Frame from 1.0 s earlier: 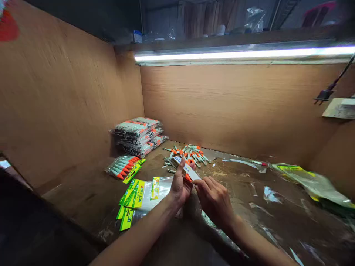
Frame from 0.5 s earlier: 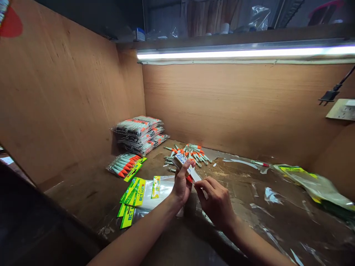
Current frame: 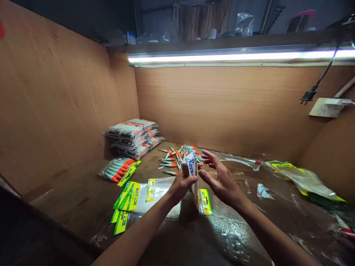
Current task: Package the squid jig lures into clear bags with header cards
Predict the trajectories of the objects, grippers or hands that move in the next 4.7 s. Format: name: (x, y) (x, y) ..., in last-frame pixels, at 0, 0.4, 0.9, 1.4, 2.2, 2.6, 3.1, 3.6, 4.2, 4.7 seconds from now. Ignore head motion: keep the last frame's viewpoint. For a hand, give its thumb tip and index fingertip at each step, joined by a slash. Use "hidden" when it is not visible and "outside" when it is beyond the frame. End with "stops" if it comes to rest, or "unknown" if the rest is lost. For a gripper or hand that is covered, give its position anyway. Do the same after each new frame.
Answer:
white folded card sleeve with blue lettering: (191, 166) (196, 168) (205, 168) (232, 146) (239, 185) stops
clear bag of squid jigs with yellow header card: (201, 198) (203, 200) (204, 200) (203, 206) (206, 194) (204, 192) (202, 192) (201, 195) (199, 204) (201, 199)
left hand: (198, 177)/(200, 165) (205, 190)/(198, 159) (213, 196)/(209, 174) (201, 197)/(206, 170) (213, 195)/(214, 197) (210, 189)/(209, 189) (209, 186)/(207, 186) (201, 174)/(203, 177) (201, 178)/(200, 180) unknown
right hand: (201, 172)/(203, 151) (195, 182)/(202, 150) (201, 171)/(206, 152) (231, 147)/(241, 133) (215, 160)/(216, 167) (214, 166)/(210, 164) (212, 169)/(212, 172) (209, 174)/(208, 164) (204, 178)/(202, 171) (207, 176)/(204, 168)

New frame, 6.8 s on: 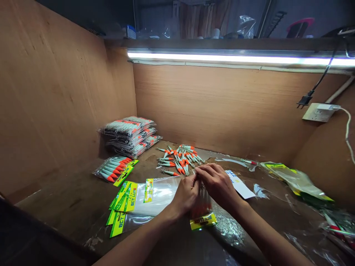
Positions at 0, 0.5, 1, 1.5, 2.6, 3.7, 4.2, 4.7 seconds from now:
clear bag of squid jigs with yellow header card: (202, 204) (195, 212) (201, 211) (213, 217) (217, 249) (219, 235) (220, 229) (223, 217)
left hand: (202, 178)/(205, 184) (207, 183)/(207, 193) (201, 175)/(209, 174) (212, 185)/(216, 182) (213, 218)/(213, 210) (213, 209)/(212, 199) (210, 197)/(213, 197) (205, 191)/(202, 181)
right hand: (202, 177)/(195, 172) (207, 173)/(206, 177) unknown

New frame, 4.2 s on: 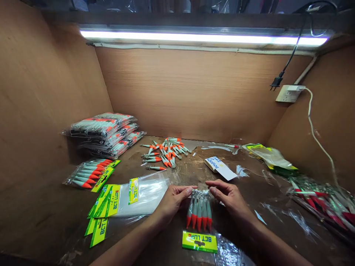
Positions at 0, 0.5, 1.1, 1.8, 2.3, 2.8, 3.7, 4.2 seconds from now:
white folded card sleeve with blue lettering: (220, 168) (220, 168) (220, 168) (220, 168) (220, 168) (220, 168) (220, 168) (204, 163)
clear bag of squid jigs with yellow header card: (200, 219) (203, 205) (199, 199) (197, 201) (199, 205) (102, 171) (85, 176) (91, 174)
left hand: (193, 188)/(198, 187) (188, 183)/(187, 172) (199, 195)/(202, 188) (202, 200)/(200, 198) (204, 202)/(202, 201) (100, 170)/(103, 163) (92, 184)/(96, 175) (172, 193)/(177, 165)
right hand: (211, 189)/(207, 186) (208, 193)/(205, 198) (210, 194)/(204, 185) (204, 202)/(201, 200) (206, 198)/(204, 200) (214, 197)/(211, 183) (200, 197)/(196, 194) (205, 172)/(203, 162)

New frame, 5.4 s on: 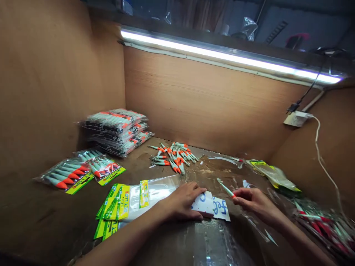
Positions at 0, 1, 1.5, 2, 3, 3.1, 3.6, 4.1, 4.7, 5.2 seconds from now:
white folded card sleeve with blue lettering: (210, 205) (201, 202) (203, 204) (204, 203) (206, 204) (206, 204) (206, 204) (207, 204) (204, 201) (211, 206)
orange and pale green squid jig: (227, 190) (214, 214) stops
orange and pale green squid jig: hidden hidden (168, 146) (215, 168) (206, 171) (206, 173) (210, 167) (224, 199) (220, 207) (216, 214)
orange and pale green squid jig: hidden hidden hidden (207, 176) (196, 173) (197, 173) (196, 169) (190, 171) stops
left hand: (204, 223)/(210, 191) (200, 217)/(199, 184) (198, 222)/(195, 191) (202, 208)/(200, 182) (196, 177)/(196, 184) (197, 177)/(196, 185) (196, 174)/(195, 183) (195, 220)/(201, 186) (200, 219)/(203, 187) (200, 224)/(203, 190)
right hand: (233, 200)/(231, 201) (178, 155)/(172, 153) (169, 148)/(169, 150) (220, 170)/(216, 169) (210, 177)/(204, 172) (209, 178)/(203, 174) (212, 172)/(207, 169) (233, 201)/(230, 202) (219, 206)/(217, 210) (191, 171)/(193, 173)

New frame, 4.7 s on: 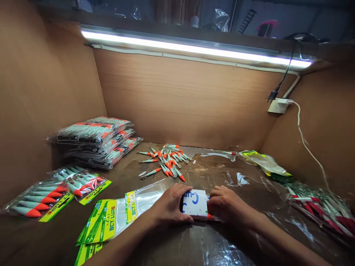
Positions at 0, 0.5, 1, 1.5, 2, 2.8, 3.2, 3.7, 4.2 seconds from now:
white folded card sleeve with blue lettering: (196, 205) (203, 209) (201, 204) (197, 208) (200, 211) (197, 205) (200, 210) (204, 214) (204, 214)
orange and pale green squid jig: (215, 206) (212, 214) stops
orange and pale green squid jig: (180, 174) (181, 171) (217, 199) (210, 210) stops
orange and pale green squid jig: hidden hidden hidden hidden (176, 147) (175, 144) (200, 169) (196, 176) (202, 168)
orange and pale green squid jig: hidden hidden hidden hidden hidden (174, 146) (199, 172) (193, 179) (190, 181)
left hand: (194, 225)/(194, 189) (194, 230)/(195, 192) (193, 224)/(194, 189) (195, 228)/(195, 192) (195, 233)/(195, 194) (193, 231)/(195, 195) (193, 230)/(194, 193) (193, 188)/(193, 180) (193, 183)/(194, 189)
right hand: (213, 207)/(211, 211) (183, 173)/(185, 175) (227, 201)/(225, 202) (212, 208)/(209, 208) (179, 150)/(180, 149) (178, 146)/(179, 143) (207, 171)/(204, 170) (197, 183)/(196, 182) (202, 174)/(199, 174)

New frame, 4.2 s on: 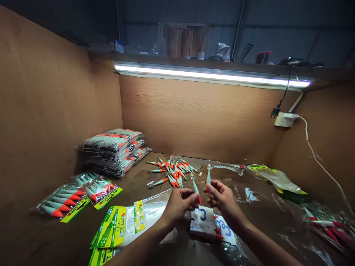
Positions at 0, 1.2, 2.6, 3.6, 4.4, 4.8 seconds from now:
white folded card sleeve with blue lettering: (210, 225) (212, 211) (197, 217) (197, 217) (212, 213) (217, 210)
orange and pale green squid jig: (209, 179) (223, 211) hidden hidden (225, 211) (225, 211)
orange and pale green squid jig: (196, 191) (206, 177) (190, 190) (191, 191) (229, 196) (226, 205)
left hand: (200, 193)/(201, 199) (202, 230)/(208, 194) (186, 185)/(188, 184) (186, 185)/(188, 187) (201, 233)/(207, 197) (201, 227)/(205, 192)
right hand: (208, 184)/(205, 184) (221, 208)/(224, 214) (192, 195)/(193, 198) (193, 196)/(189, 201) (238, 200)/(236, 200) (235, 207)/(234, 207)

